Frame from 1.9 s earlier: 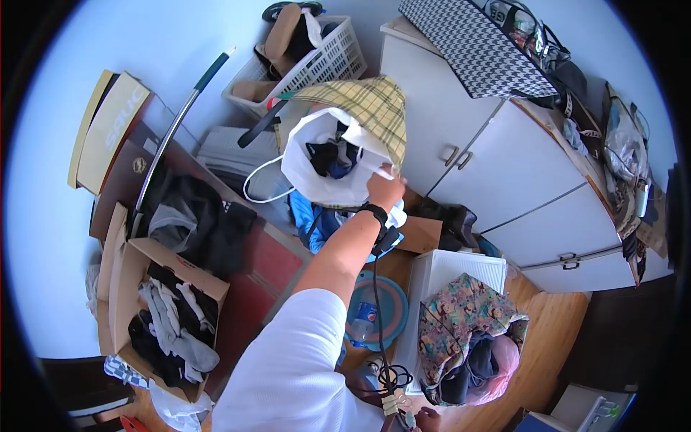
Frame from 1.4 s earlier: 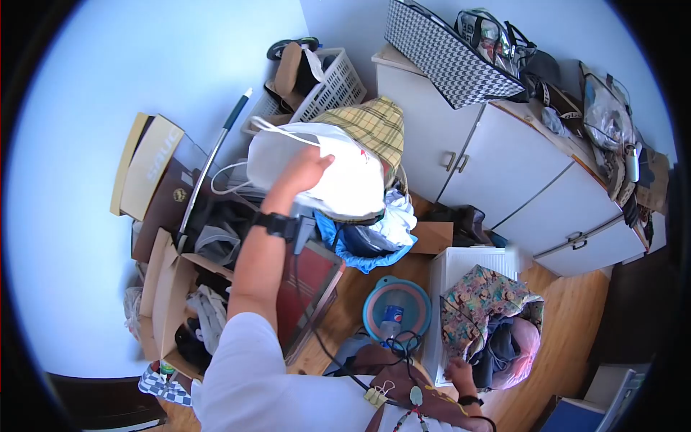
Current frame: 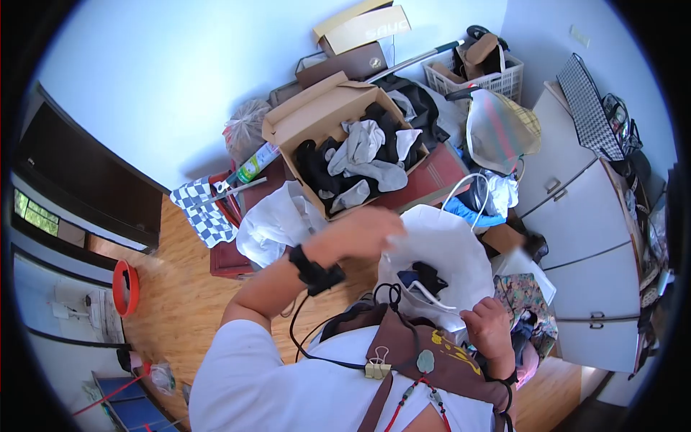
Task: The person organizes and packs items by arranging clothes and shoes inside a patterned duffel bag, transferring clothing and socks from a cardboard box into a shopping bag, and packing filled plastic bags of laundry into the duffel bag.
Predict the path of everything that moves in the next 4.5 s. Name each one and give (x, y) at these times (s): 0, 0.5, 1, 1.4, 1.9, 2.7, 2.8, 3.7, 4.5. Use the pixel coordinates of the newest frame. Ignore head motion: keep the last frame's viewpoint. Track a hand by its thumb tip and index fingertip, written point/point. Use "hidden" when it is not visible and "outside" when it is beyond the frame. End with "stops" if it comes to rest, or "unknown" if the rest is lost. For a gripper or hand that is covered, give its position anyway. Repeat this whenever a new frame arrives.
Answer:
white paper shopping bag: (435, 266) (402, 248) (413, 248) (407, 248) (405, 273) (416, 255) (417, 255) (420, 247) (421, 245)
bunch of gray, white and black socks: (362, 157) (371, 156) (360, 157) (316, 107) (403, 269) (433, 253) (436, 249) (418, 244) (420, 244)
bunch of white and black socks: (397, 140) (397, 140) (397, 140) (397, 140) (397, 140) (397, 140) (397, 140) (392, 164) (380, 170)
left hand: (391, 246)/(403, 234) (371, 183)/(378, 141) (357, 152)/(363, 139) (310, 90)/(327, 79) (375, 273)/(397, 275) (440, 254)/(429, 248) (432, 260)/(428, 251) (397, 158)/(397, 121) (386, 147)/(408, 135)
right hand: (469, 320)/(468, 318) (418, 321)/(417, 314) (418, 317)/(419, 312) (417, 313)/(418, 311) (411, 326)/(413, 323) (410, 318)/(412, 319) (411, 318)/(414, 318) (419, 310)/(420, 307) (422, 303)/(422, 303)

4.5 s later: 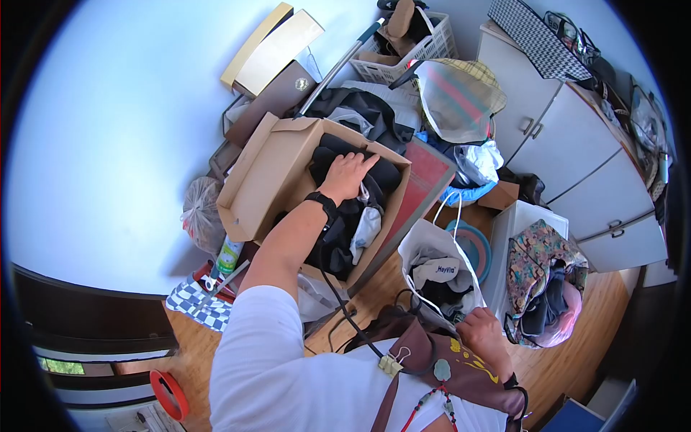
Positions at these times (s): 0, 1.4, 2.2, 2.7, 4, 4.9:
white paper shopping bag: (441, 275) (454, 284) (459, 293) (444, 299) (445, 287) (454, 314)
bunch of gray, white and black socks: (438, 274) (453, 278) hidden hidden hidden hidden
bunch of white and black socks: (362, 211) (348, 206) (458, 314) (445, 309) (445, 295) hidden
bunch of black and gray socks: (329, 246) (329, 246) (329, 246) (329, 246) (345, 226) (435, 323)
left hand: (357, 181)/(374, 157) (333, 196)/(339, 176) (448, 310)/(461, 310) (440, 292)/(455, 279) (336, 215)/(335, 197) (464, 317)/(472, 316)
right hand: (465, 331)/(465, 332) (466, 341)/(468, 339) (464, 352)/(466, 352) (470, 353)/(471, 349) (463, 342)/(464, 341) (463, 363)/(467, 362)

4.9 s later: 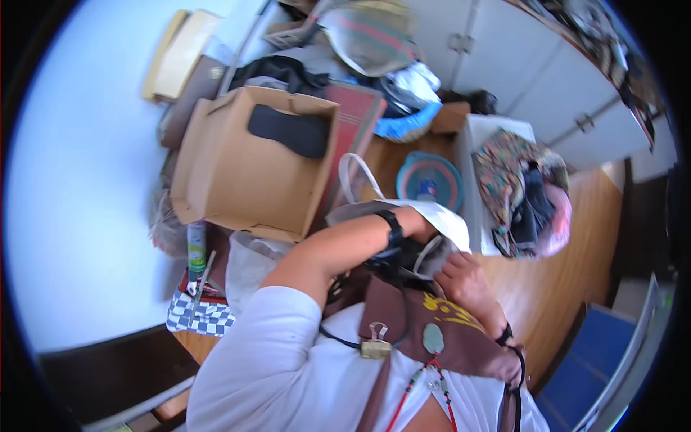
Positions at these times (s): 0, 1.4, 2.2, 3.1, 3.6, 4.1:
white paper shopping bag: (412, 232) (412, 213) (412, 207) (437, 205) (453, 222) (446, 213)
bunch of black and gray socks: (408, 254) (395, 206) (399, 200) hidden hidden hidden
black insoles: (289, 131) (289, 131) (281, 141) (419, 194) (414, 198) (448, 209)
left hand: (436, 238)/(445, 235) (386, 227)/(387, 224) (295, 158)/(305, 134) (427, 237)/(439, 238) (441, 233)/(455, 223) (413, 231)/(413, 223)
right hand: (442, 286)/(446, 283) (448, 273)/(451, 268) (450, 267)/(451, 268) (461, 273)/(465, 271) (467, 288)/(472, 286) (488, 275)/(490, 275)

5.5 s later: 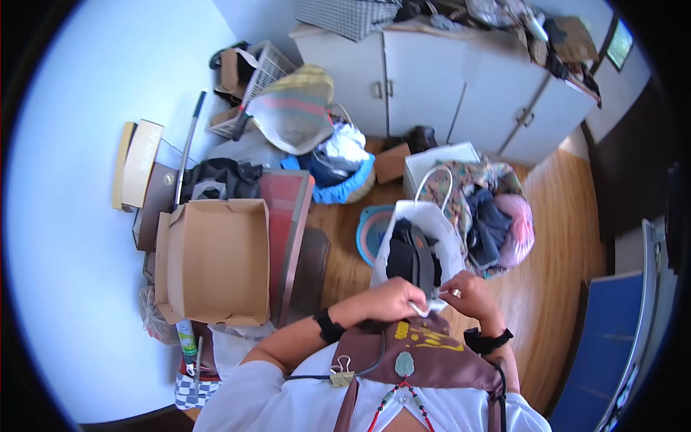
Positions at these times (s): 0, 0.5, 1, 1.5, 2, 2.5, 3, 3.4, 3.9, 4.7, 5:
white paper shopping bag: (417, 254) (400, 257) (388, 274) (360, 245) (407, 207) (389, 211) (383, 205) (400, 190) (412, 207) hidden hidden
black insoles: (416, 254) (402, 261) hidden hidden hidden hidden hidden hidden hidden hidden hidden
gray plastic bag of laundry: (339, 154) (339, 154) (339, 154) (339, 154) (339, 154) (344, 148) (344, 148) (330, 136) (342, 109) (496, 238) (530, 234)
left hand: (421, 314)/(422, 310) (425, 330)/(425, 320) (406, 323)/(409, 305) (391, 255)/(383, 255) (389, 178)/(385, 165) (341, 156)/(343, 163) (334, 163)/(332, 165) (313, 139)/(313, 139) (318, 111)/(319, 115) (485, 235)/(478, 240) (536, 244)/(529, 242)
right hand: (443, 296)/(446, 292) (398, 200)/(416, 182) (365, 247)/(362, 244) (404, 268)/(392, 250) (428, 212)/(431, 221) (409, 230)/(411, 235) (397, 218)/(403, 222) (408, 214)/(412, 213) (425, 228)/(428, 229) (472, 300)/(487, 293) (497, 281)/(511, 279)

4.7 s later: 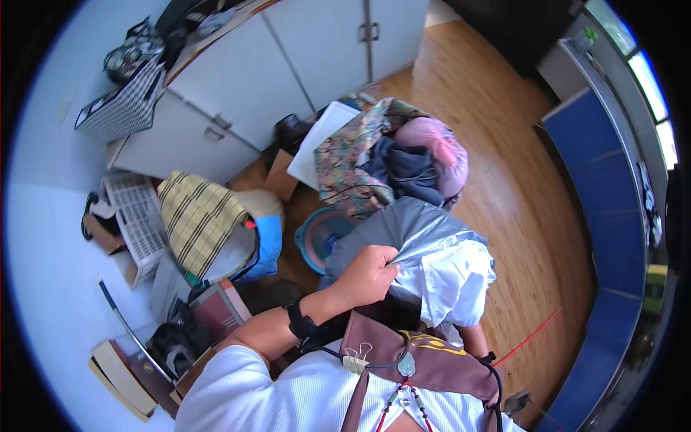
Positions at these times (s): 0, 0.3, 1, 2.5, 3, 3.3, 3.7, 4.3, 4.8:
white paper shopping bag: hidden hidden (460, 247) (496, 134) (431, 118) (431, 116) (429, 122) (439, 132) (404, 114)
gray plastic bag of laundry: (416, 257) (462, 227) (420, 168) (411, 167) (402, 177) (402, 170) (402, 183) (344, 189) (377, 187)
colorful patterned duffel bag: (380, 157) (380, 157) (380, 157) (380, 157) (367, 140) (366, 143) (363, 144) (378, 156) (380, 151)
left hand: (400, 265)/(395, 276) (469, 234)/(459, 235) (355, 165)/(360, 164) (354, 178)/(352, 171) (349, 198)/(346, 192) (351, 192)/(348, 186) (352, 211)/(351, 207) (341, 202)/(345, 207) (391, 203)/(390, 212)
right hand: (439, 288)/(450, 267) (451, 256)/(466, 236) (483, 255)/(484, 249) (499, 124)/(496, 124) (433, 127)/(429, 124) (438, 130)/(439, 130) (440, 133)/(443, 134) (447, 153)/(452, 164) (433, 141)/(434, 128)

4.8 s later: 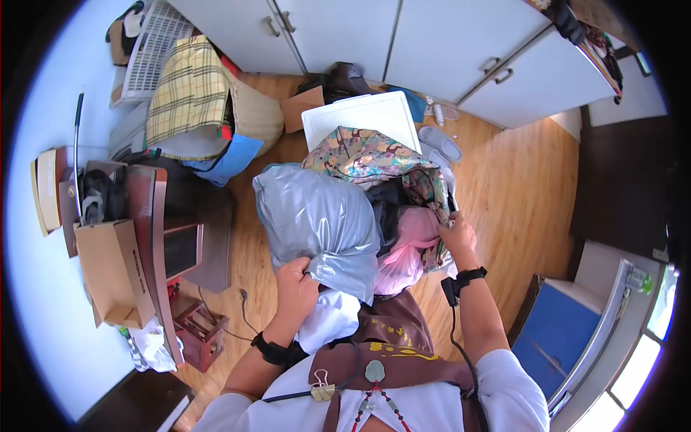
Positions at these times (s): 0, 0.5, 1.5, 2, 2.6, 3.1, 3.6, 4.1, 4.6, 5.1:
white paper shopping bag: (443, 178) (444, 183) (445, 191) (437, 158) (479, 226) (472, 199) (479, 188) (464, 184) (443, 165) (449, 165)
gray plastic bag of laundry: (320, 243) (335, 244) (327, 233) (326, 237) (333, 259) (410, 246) (402, 226) (402, 231) (391, 227) (379, 196)
colorful patterned duffel bag: (383, 189) (375, 185) (371, 182) (382, 179) (396, 203) (357, 218) (367, 187) (362, 164) (318, 150) (340, 142)
left hand: (318, 267)/(311, 273) (346, 276)/(335, 285) (331, 267)/(325, 270) (327, 264)/(323, 267) (360, 297)/(350, 295) (417, 276)/(415, 278) (407, 230)/(399, 233) (414, 220)/(414, 218) (414, 209)/(415, 209) (402, 145)/(400, 146)
right hand: (439, 229)/(453, 218) (436, 198)/(442, 183) (422, 198)/(423, 194) (446, 202)/(449, 198) (494, 179)/(487, 180) (504, 218)/(505, 230) (476, 176)/(477, 182) (469, 255)/(479, 261) (453, 235)/(468, 238) (389, 235)/(415, 209)

